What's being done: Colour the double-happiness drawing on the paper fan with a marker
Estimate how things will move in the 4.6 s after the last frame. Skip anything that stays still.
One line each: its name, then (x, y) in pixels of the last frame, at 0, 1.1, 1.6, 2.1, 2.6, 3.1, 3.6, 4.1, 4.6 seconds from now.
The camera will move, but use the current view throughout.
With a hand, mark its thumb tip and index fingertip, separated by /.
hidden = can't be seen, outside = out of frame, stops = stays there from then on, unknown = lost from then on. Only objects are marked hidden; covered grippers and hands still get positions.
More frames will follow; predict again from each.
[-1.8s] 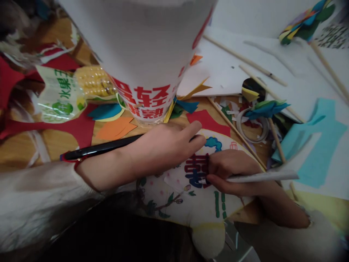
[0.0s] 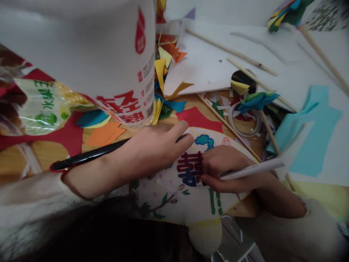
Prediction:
white marker with dark blue collar: (240, 173) (245, 173) (245, 164) (241, 160) (236, 156) (224, 169) (223, 169) (222, 171) (222, 167)
left hand: (174, 144)/(182, 142) (173, 145)/(183, 138) (172, 145)/(182, 139) (178, 142)/(187, 132) (178, 141)/(191, 136) (179, 141)/(192, 132) stops
right hand: (202, 177)/(226, 182) (219, 179)/(234, 180) (219, 162)/(249, 171) unknown

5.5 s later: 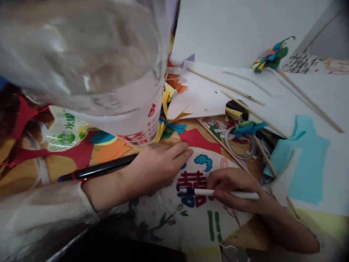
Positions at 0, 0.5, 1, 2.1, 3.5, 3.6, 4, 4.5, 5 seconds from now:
left hand: (178, 162)/(192, 152) (177, 155)/(190, 145) (176, 147)/(182, 142) (179, 152)/(179, 149) (177, 152)/(180, 147) stops
right hand: (212, 194)/(225, 206) (214, 189)/(228, 199) (214, 191)/(227, 202) (215, 197)/(226, 205) (218, 192)/(231, 202) (218, 192)/(230, 202) (217, 190)/(230, 199) (219, 189)/(230, 198) (217, 181)/(220, 191)

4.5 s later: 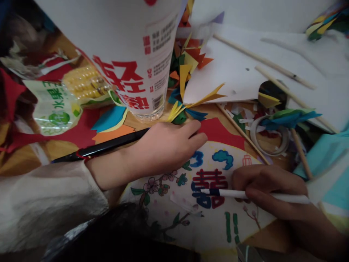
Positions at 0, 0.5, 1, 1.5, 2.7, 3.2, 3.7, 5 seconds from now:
white marker with dark blue collar: (251, 195) (255, 195) (255, 195) (257, 194) (257, 194) (260, 193) (255, 192) (264, 205)
right hand: (244, 191)/(259, 204) (243, 182)/(248, 195) (242, 196)/(257, 203) (245, 186)/(247, 198) (246, 188)/(260, 204) (252, 184)/(263, 200) (242, 203)/(243, 200) (231, 202)/(250, 209)

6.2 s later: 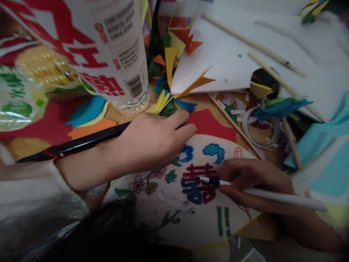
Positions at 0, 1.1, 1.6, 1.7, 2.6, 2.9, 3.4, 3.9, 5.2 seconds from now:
white marker with dark blue collar: (259, 192) (263, 190) (263, 192) (267, 193) (269, 191) (270, 190) (270, 191) (267, 194) (264, 198)
right hand: (222, 191)/(243, 199) (224, 186)/(245, 196) (224, 186)/(249, 198) (225, 186)/(248, 197) (224, 187)/(250, 194) (225, 186)/(251, 194) (225, 188)/(252, 197) (225, 190)/(251, 201) (222, 195)/(247, 204)

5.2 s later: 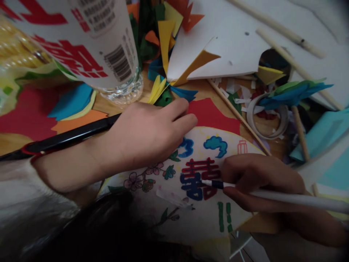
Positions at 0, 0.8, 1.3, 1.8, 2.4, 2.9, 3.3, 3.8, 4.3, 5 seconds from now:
white marker with dark blue collar: (271, 195) (267, 196) (267, 195) (268, 193) (269, 192) (268, 193) (270, 192) (262, 194) (252, 196) (252, 195)
right hand: (224, 191)/(251, 201) (222, 192)/(246, 199) (223, 189)/(247, 199) (222, 186)/(249, 197) (225, 185)/(251, 194) (223, 189)/(249, 198) (225, 188)/(252, 199) (239, 201)/(247, 200) (225, 192)/(242, 201) (225, 192)/(244, 199)

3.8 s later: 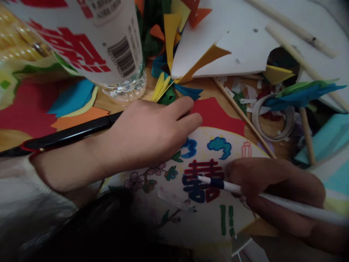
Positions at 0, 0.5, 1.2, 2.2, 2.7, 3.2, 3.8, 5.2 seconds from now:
white marker with dark blue collar: (268, 198) (257, 200) (257, 199) (257, 196) (258, 199) (256, 196) (255, 198) (251, 201)
right hand: (244, 204)/(253, 204) (228, 194)/(247, 204) (228, 195)/(248, 203) (229, 194)/(250, 201) (230, 195)/(251, 203) (228, 195)/(250, 203) (226, 195)/(248, 204) (222, 194)/(243, 206)

